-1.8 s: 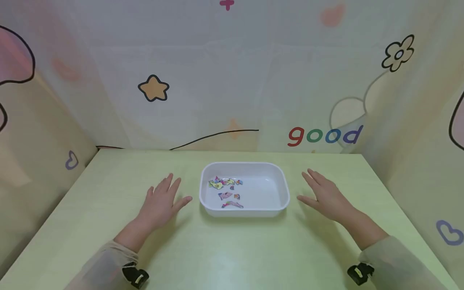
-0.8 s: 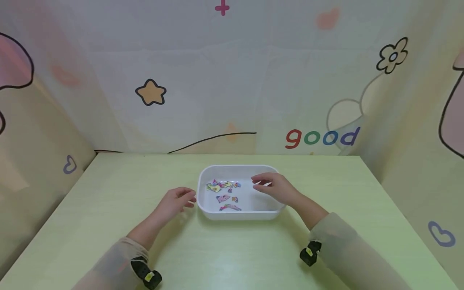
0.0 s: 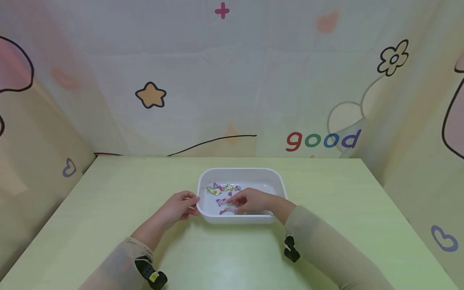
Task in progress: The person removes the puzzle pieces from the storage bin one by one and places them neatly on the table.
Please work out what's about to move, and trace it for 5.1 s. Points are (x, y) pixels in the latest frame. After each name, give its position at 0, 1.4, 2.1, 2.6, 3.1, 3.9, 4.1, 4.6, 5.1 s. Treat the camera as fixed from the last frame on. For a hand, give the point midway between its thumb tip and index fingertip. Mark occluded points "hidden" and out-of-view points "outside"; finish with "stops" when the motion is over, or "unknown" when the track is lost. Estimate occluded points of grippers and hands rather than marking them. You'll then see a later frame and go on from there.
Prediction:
long curved pink-purple puzzle piece: (228, 210) (238, 192) (276, 184) (280, 186) (290, 184) (304, 185) (306, 186) (304, 193) (304, 193)
right hand: (234, 205) (245, 188) (277, 181) (281, 182) (290, 181) (305, 183) (307, 185) (305, 190) (304, 184)

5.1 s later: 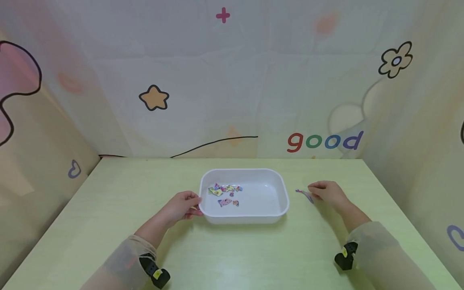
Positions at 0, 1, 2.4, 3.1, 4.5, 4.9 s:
small pink-orange puzzle piece: (236, 203) (236, 203) (237, 203) (236, 199) (276, 190) (284, 190)
right hand: (305, 185) (268, 172) (238, 200) (239, 197) (276, 187) (283, 188)

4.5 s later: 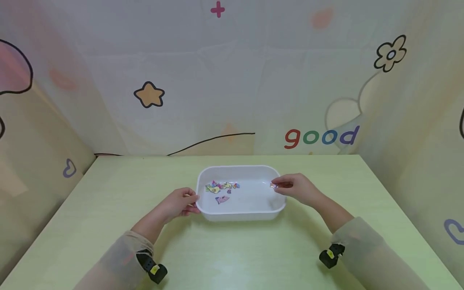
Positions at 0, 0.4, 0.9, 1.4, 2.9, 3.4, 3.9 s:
small pink-orange puzzle piece: (273, 186) (281, 186) (293, 186) (310, 187) hidden hidden (317, 192)
right hand: (273, 183) (280, 184) (292, 184) (307, 184) (297, 175) (268, 172) (248, 176)

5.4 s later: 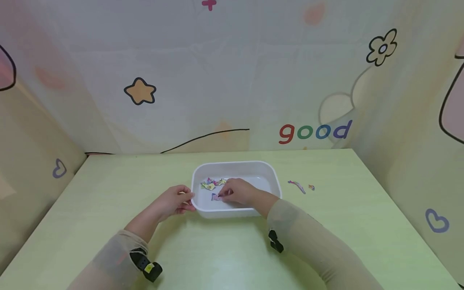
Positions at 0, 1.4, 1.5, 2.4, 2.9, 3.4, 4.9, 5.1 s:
pink-purple triangular puzzle piece: (217, 197) (243, 182) (244, 181) (271, 180) (281, 180) (297, 181) (322, 186) (324, 186)
right hand: (224, 195) (248, 179) (250, 179) (275, 177) (285, 178) (299, 178) (324, 183) (324, 184)

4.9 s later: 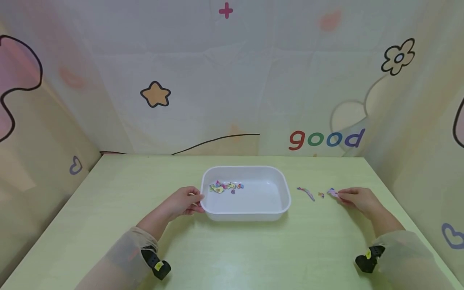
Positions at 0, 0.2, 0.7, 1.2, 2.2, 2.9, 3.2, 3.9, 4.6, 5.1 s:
small blue-purple multicolored puzzle piece: (240, 186) (240, 186) (240, 186) (240, 186) (240, 186) (240, 186) (240, 186) (245, 191) (253, 184) (270, 184)
right hand: (334, 191) (334, 192) (334, 191) (321, 178) (276, 173) (251, 172) (248, 178) (246, 189) (254, 181) (271, 180)

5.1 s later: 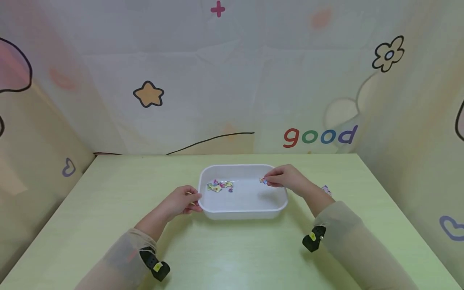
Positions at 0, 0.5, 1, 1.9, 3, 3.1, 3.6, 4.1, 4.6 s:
small blue-purple multicolored puzzle piece: (264, 181) (279, 180) (289, 181) (308, 184) (326, 187) (327, 187) (340, 191) stops
right hand: (265, 177) (278, 176) (288, 177) (306, 180) (325, 182) (327, 182) (337, 187) (338, 188) (340, 187)

